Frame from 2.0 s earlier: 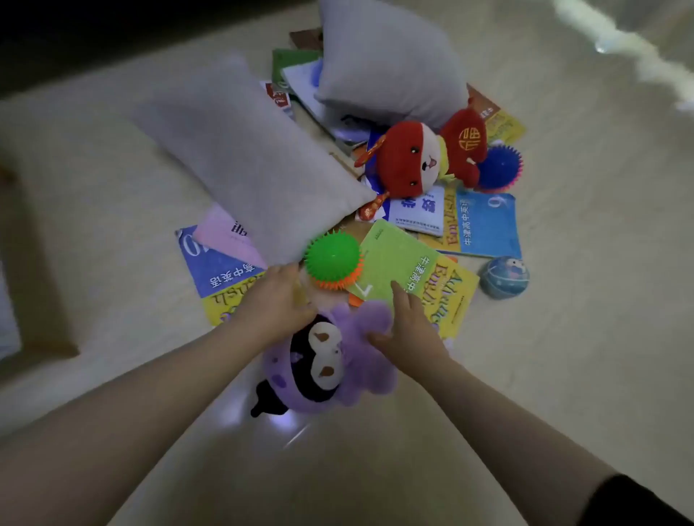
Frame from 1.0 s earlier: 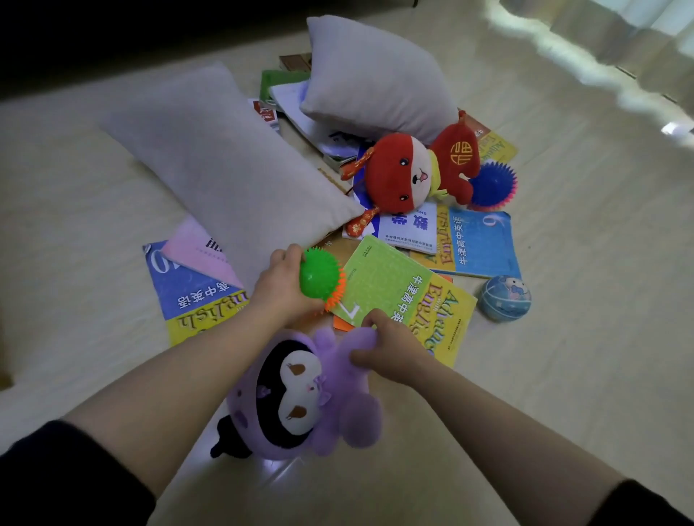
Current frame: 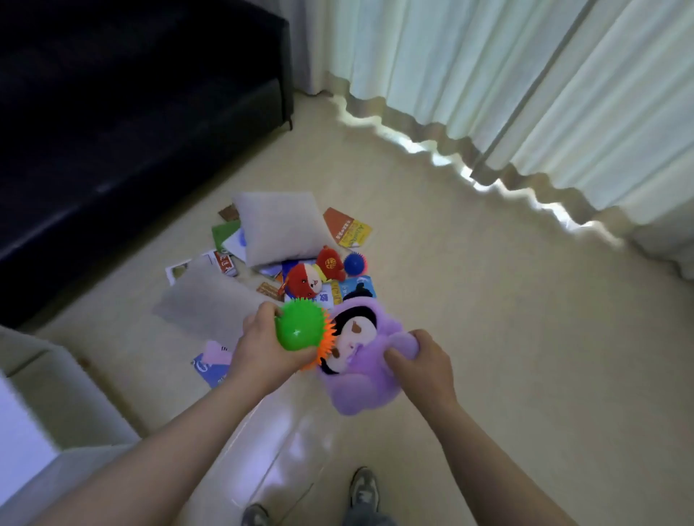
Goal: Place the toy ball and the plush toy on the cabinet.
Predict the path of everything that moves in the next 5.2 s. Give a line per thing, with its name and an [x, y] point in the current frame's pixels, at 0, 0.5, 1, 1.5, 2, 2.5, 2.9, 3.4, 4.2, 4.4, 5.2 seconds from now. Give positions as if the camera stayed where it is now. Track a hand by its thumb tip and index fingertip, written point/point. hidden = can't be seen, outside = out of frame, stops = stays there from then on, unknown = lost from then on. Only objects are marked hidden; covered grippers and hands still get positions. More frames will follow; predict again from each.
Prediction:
green and orange spiky ball: [305, 331] outside outside outside outside outside outside outside outside outside outside
purple plush toy: [362, 352] outside outside outside outside outside outside outside outside outside outside
left hand: [317, 344]/[285, 312] [663, 282]/[609, 205] outside outside outside outside outside outside outside outside outside
right hand: [387, 345]/[399, 344] outside outside outside outside outside outside outside outside outside outside

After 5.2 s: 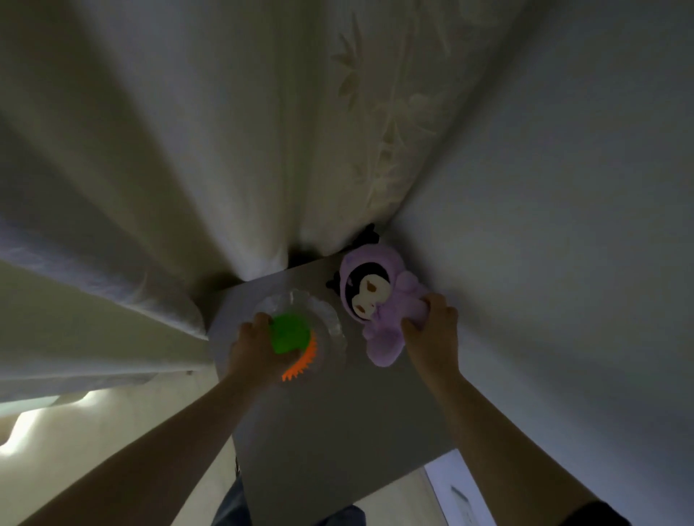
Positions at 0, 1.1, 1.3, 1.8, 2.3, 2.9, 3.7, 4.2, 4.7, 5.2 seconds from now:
green and orange spiky ball: [292, 343] [308, 351] [308, 351] [308, 351] [308, 351] hidden hidden hidden hidden hidden
purple plush toy: [381, 298] [388, 319] [400, 328] [400, 328] hidden hidden hidden hidden hidden hidden
left hand: [303, 352]/[272, 325] [284, 384]/[263, 357] [257, 422]/[230, 399] outside unknown
right hand: [410, 324]/[423, 304] [377, 355]/[387, 336] [346, 368]/[353, 344] outside unknown

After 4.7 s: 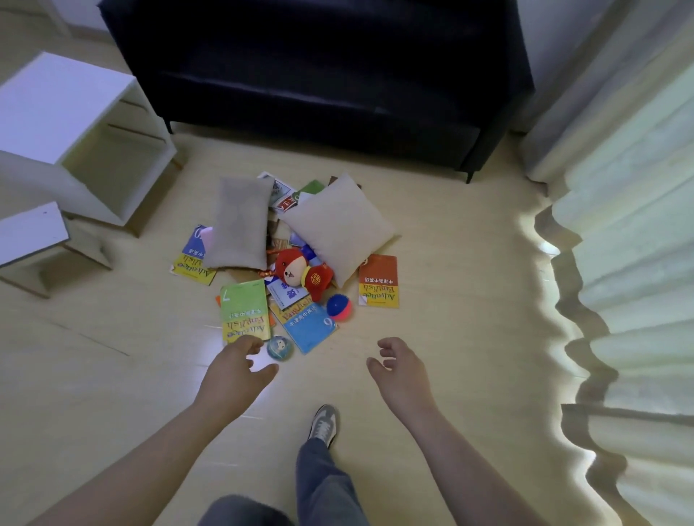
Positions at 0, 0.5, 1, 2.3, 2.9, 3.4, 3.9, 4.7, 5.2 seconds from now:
blue and pink spiky ball: [339, 308] [339, 308] [339, 308] [342, 307] [343, 318] [360, 280] [407, 306] hidden hidden
light blue cartoon ball: [280, 348] [280, 348] [280, 348] [284, 346] [288, 324] [297, 271] [317, 249] hidden hidden
left hand: [276, 363]/[262, 342] [281, 315]/[269, 302] [285, 317]/[272, 305] [291, 348]/[281, 336] [296, 325]/[284, 312] [308, 274]/[295, 260] [325, 260]/[320, 228] unknown
right hand: [372, 356]/[378, 341] [355, 302]/[362, 294] [337, 303]/[344, 296] [333, 311]/[347, 297] [332, 318]/[351, 305] [342, 277]/[372, 265] [372, 301]/[431, 299] unknown

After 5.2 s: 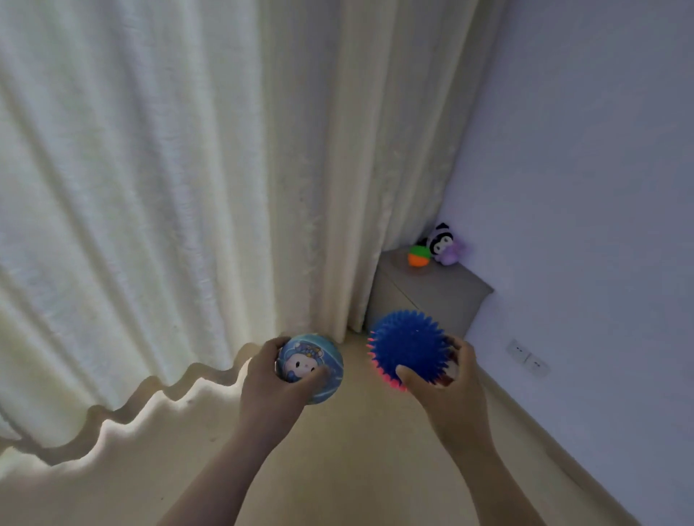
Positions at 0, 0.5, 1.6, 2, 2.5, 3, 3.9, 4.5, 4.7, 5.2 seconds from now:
blue and pink spiky ball: [409, 349] [432, 293] [463, 236] [452, 239] [447, 246] [438, 257] [433, 262] [430, 253] [432, 251] [437, 253]
light blue cartoon ball: [309, 368] [354, 278] [415, 227] [410, 225] [415, 227] [411, 239] [410, 251] [409, 256] [411, 256] [418, 249]
left hand: [332, 375]/[304, 347] [369, 277]/[352, 265] [421, 228]/[414, 220] [417, 222]/[406, 220] [425, 222]/[410, 226] [421, 236]/[407, 238] [417, 250]/[407, 246] [418, 253]/[404, 254] [415, 253]/[403, 251] [416, 234]/[414, 231]
right hand: [393, 370]/[432, 334] [418, 301]/[447, 280] [459, 232]/[474, 225] [447, 234]/[461, 227] [445, 239]/[455, 235] [437, 248]/[445, 246] [431, 253]/[442, 253] [426, 243]/[434, 247] [429, 241]/[434, 244] [437, 231]/[442, 228]

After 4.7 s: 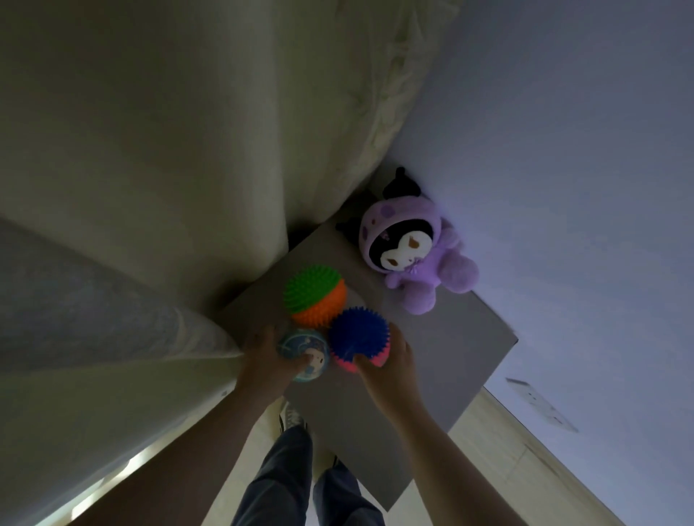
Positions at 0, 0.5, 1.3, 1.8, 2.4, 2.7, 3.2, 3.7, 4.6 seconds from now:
left hand: [313, 364]/[277, 332] [296, 372]/[287, 358] outside unknown
right hand: [347, 353]/[365, 322] [373, 368]/[386, 332] outside unknown

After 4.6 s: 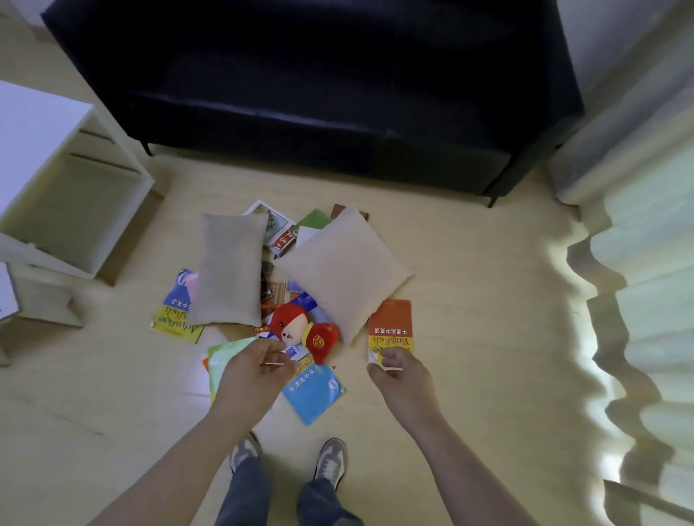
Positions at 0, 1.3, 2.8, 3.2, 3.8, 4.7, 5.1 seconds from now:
red plush dog: [304, 331] [304, 332] [354, 319] [448, 452] hidden hidden hidden
left hand: [289, 359]/[286, 346] [274, 342]/[272, 339] [274, 329]/[277, 318] [343, 433]/[351, 419] unknown
right hand: [370, 363]/[378, 349] [317, 334]/[331, 327] [366, 359]/[390, 370] outside unknown

